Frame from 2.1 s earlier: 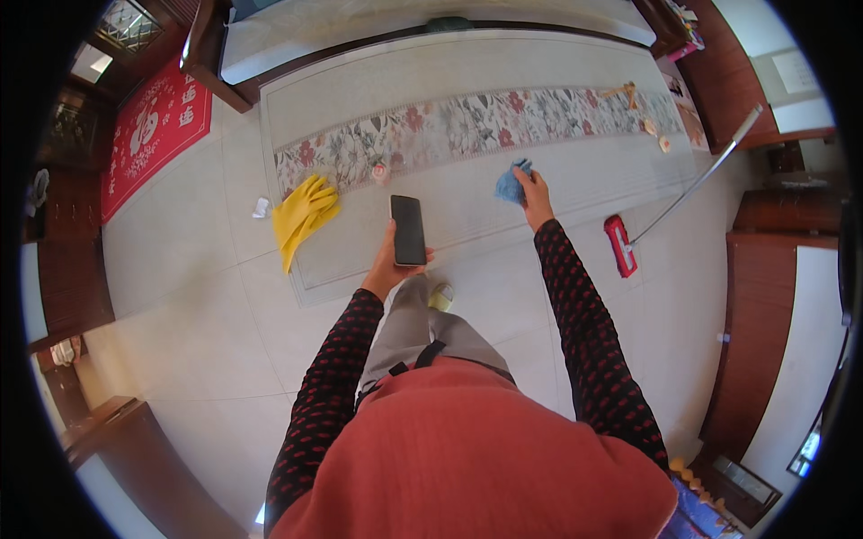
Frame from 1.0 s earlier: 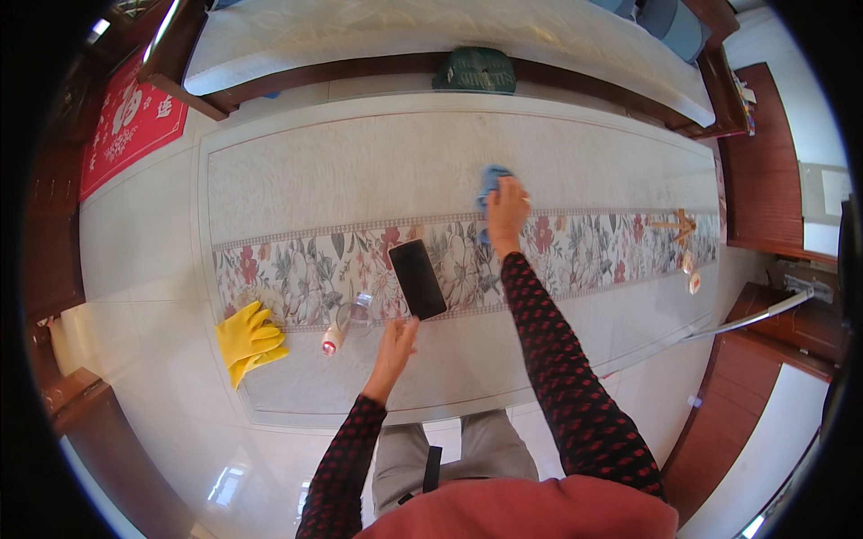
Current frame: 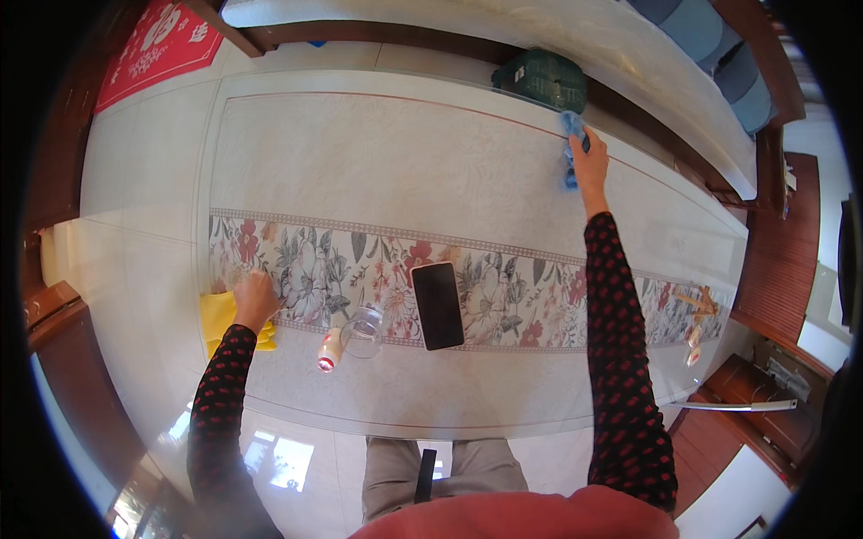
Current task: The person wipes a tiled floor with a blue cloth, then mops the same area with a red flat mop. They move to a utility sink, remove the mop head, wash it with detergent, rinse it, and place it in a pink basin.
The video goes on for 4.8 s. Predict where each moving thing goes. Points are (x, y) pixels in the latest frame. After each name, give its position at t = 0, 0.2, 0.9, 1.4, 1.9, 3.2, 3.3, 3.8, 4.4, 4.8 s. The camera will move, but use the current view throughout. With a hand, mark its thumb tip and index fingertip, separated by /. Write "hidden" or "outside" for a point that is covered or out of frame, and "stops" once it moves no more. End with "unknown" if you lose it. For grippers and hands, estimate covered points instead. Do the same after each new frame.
blue cloth: (573, 146) (466, 149) (376, 163) (379, 96) (211, 213) (274, 287) (254, 277) (305, 361) (246, 206) (431, 149)
pair of yellow rubber gloves: (227, 323) (227, 323) (227, 323) (227, 323) (227, 323) (196, 394) (197, 396) (214, 418) (224, 356) (241, 323)
left hand: (274, 295)/(262, 284) (270, 296)/(264, 287) (288, 291)/(283, 282) (301, 282)/(300, 278) (303, 278)/(304, 276) (206, 390)/(199, 387) (207, 396)/(202, 394) (221, 432)/(220, 428) (234, 354)/(231, 348) (281, 301)/(249, 283)
right hand: (567, 135)/(579, 122) (445, 145)/(454, 122) (366, 173)/(370, 147) (371, 83)/(388, 69) (225, 202)/(217, 189) (267, 299)/(266, 276) (249, 291)/(247, 268) (309, 366)/(293, 367) (272, 224)/(252, 218) (445, 166)/(426, 148)

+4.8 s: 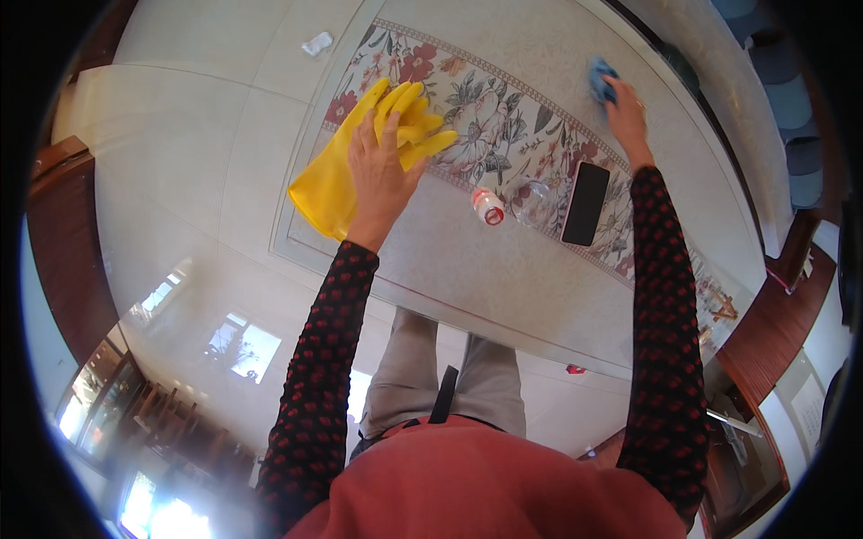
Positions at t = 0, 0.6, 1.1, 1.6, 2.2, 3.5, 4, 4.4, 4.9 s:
blue cloth: (603, 81) (414, 231) (433, 184) (275, 28) (334, 56) (386, 10) (652, 216) (575, 296) (614, 308)
pair of yellow rubber gloves: (353, 159) (313, 217) (315, 221) (318, 221) (315, 222) (320, 217) (317, 221) (427, 197) (427, 197)
left hand: (412, 150)/(387, 116) (334, 199)/(321, 203) (349, 202)/(333, 208) (360, 201)/(346, 208) (356, 204)/(341, 209) (339, 203)/(330, 208) (323, 199)/(312, 200) (479, 268)/(482, 236) (563, 252)/(569, 206)
right hand: (608, 100)/(600, 77) (431, 228)/(446, 206) (438, 178)/(467, 177) (322, 27)/(328, 11) (395, 61)/(383, 43) (400, 36)/(397, 12) (654, 225)/(661, 207) (560, 306)/(574, 289) (605, 308)/(615, 296)

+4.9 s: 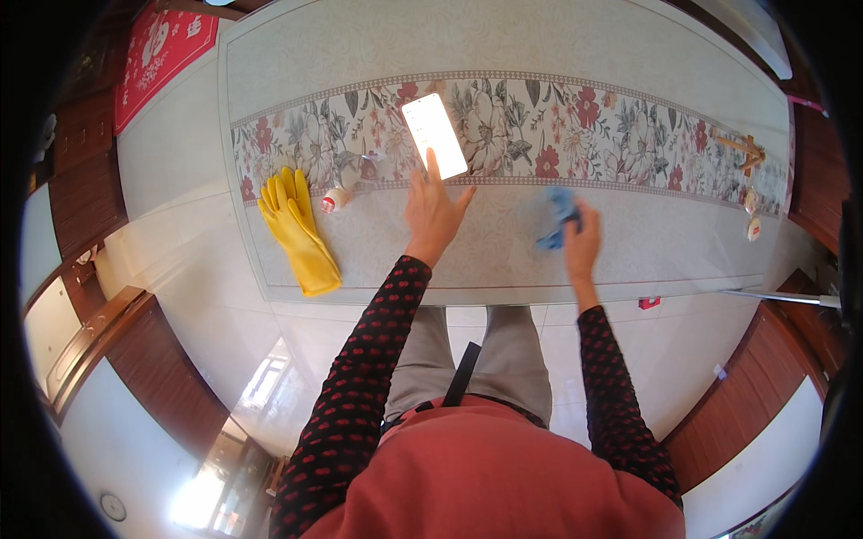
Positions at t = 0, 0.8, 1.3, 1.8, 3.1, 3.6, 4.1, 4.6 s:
black smartphone: (434, 135) (407, 94) stops
blue cloth: (560, 218) (657, 219) (527, 154) (700, 250) (540, 248) stops
red flat mop with a long handle: (762, 294) (762, 294) (762, 294) (762, 294) (762, 294) (762, 294) (774, 316) (793, 350)
left hand: (466, 191)/(427, 149) (460, 164)/(441, 144) (452, 161)/(427, 158) (437, 160)/(420, 154) (709, 263)/(711, 249) (836, 271)/(836, 248) (821, 361)/(821, 356) unknown
right hand: (574, 224)/(578, 204) (652, 225)/(661, 217) (515, 173)/(514, 156) (689, 257)/(696, 253) (596, 404)/(595, 399) (657, 385)/(657, 381) (735, 334)/(743, 334) (778, 325)/(781, 323)

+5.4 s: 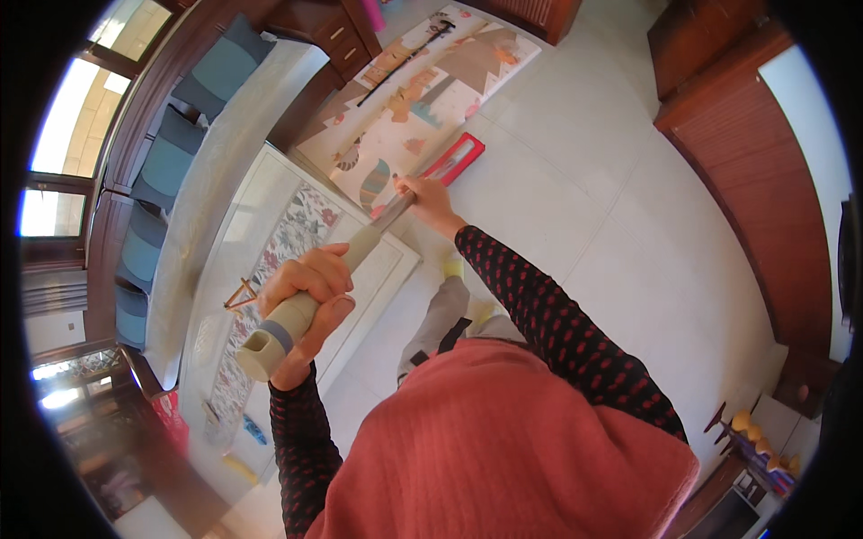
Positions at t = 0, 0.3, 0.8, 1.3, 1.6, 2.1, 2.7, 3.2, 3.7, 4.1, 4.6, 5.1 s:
red flat mop with a long handle: (396, 208) (400, 172) (412, 162) (539, 280) (557, 302) (399, 149) (433, 122) (562, 207) (571, 120) (516, 24) (543, 32) (669, 146)
left hand: (352, 311)/(327, 312) (363, 212)/(342, 211) (326, 138)/(313, 143) (556, 222)/(542, 219) (596, 240)/(588, 237) (161, 128)/(172, 126) (326, 72)/(323, 83) (553, 117)/(547, 120) outside/(557, 8) outside outside (688, 62)/(685, 62)
right hand: (400, 196)/(402, 193) (405, 166)/(410, 163) (431, 168)/(433, 167) (535, 293)/(536, 293) (547, 315)/(550, 311) (408, 160)/(411, 151) (447, 135)/(453, 136) (555, 230)/(567, 236) (561, 150)/(571, 158) (513, 50)/(520, 52) (537, 51)/(543, 52) (655, 162)/(657, 169)

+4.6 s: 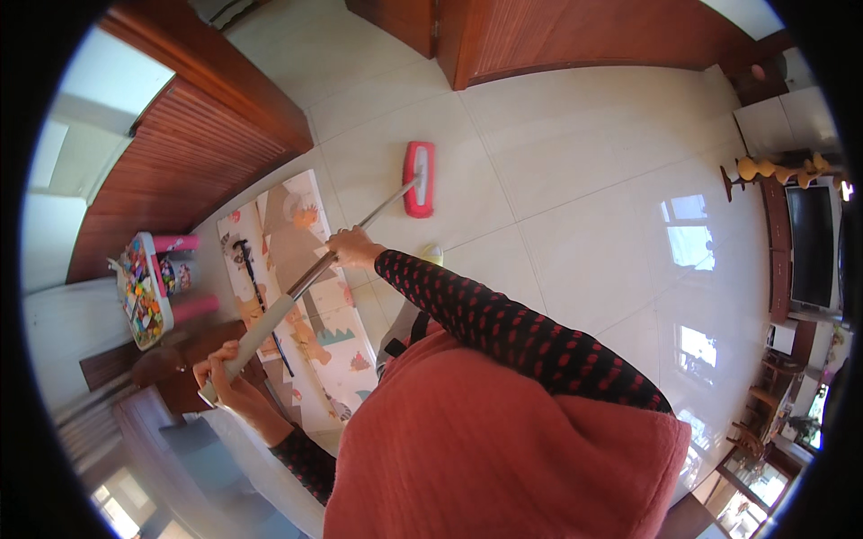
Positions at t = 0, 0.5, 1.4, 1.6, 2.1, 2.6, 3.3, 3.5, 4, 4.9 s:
red flat mop with a long handle: (318, 269) (525, 175) (588, 124) (519, 82) (479, 49) (625, 90) (689, 212) (677, 132) (580, 52) (690, 262)
left hand: (218, 360)/(222, 364) (461, 121)/(458, 125) (595, 3)/(570, 2) outside outside (609, 36)/(605, 35) (713, 150)/(710, 148) (687, 36)/(677, 30) outside (716, 201)/(712, 203)
right hand: (333, 266)/(336, 256) (515, 187)/(522, 189) (548, 152)/(550, 153) (481, 110)/(484, 106) (462, 79)/(462, 75) (605, 112)/(608, 111) (656, 241)/(659, 246) (642, 164)/(643, 167) (548, 73)/(548, 70) (655, 273)/(658, 278)

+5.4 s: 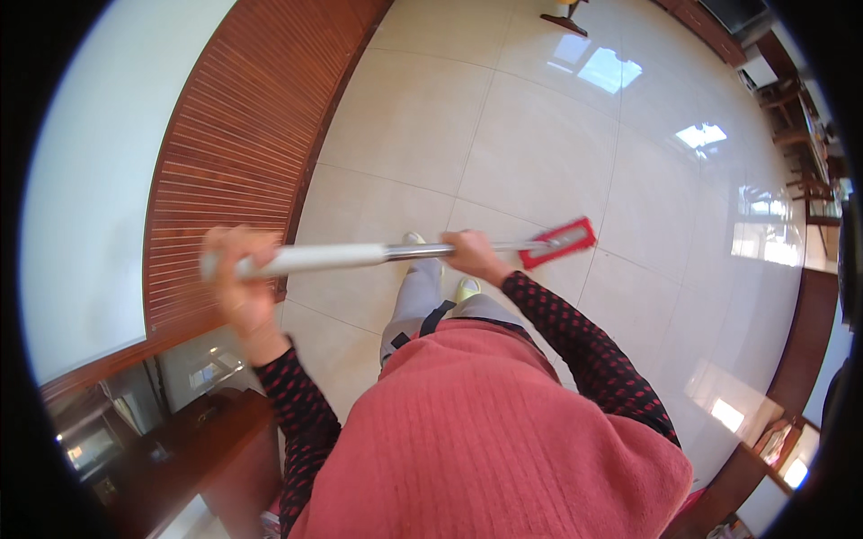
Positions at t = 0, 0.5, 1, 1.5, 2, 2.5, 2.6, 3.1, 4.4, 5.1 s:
red flat mop with a long handle: (422, 251) (250, 238) (297, 159) (443, 63) (413, 20) (305, 42) (310, 42) (351, 3) outside outside
left hand: (236, 246)/(242, 258) (168, 331)/(177, 341) (222, 220)/(227, 222) (362, 17)/(362, 23) outside (243, 38)/(243, 45) (256, 38)/(256, 44) outside/(317, 1) outside outside
right hand: (446, 255)/(451, 251) (278, 238)/(277, 232) (321, 164)/(321, 161) (462, 101)/(470, 99) (440, 64)/(445, 62) (324, 70)/(323, 67) (328, 69)/(326, 66) (366, 23)/(363, 22) outside outside

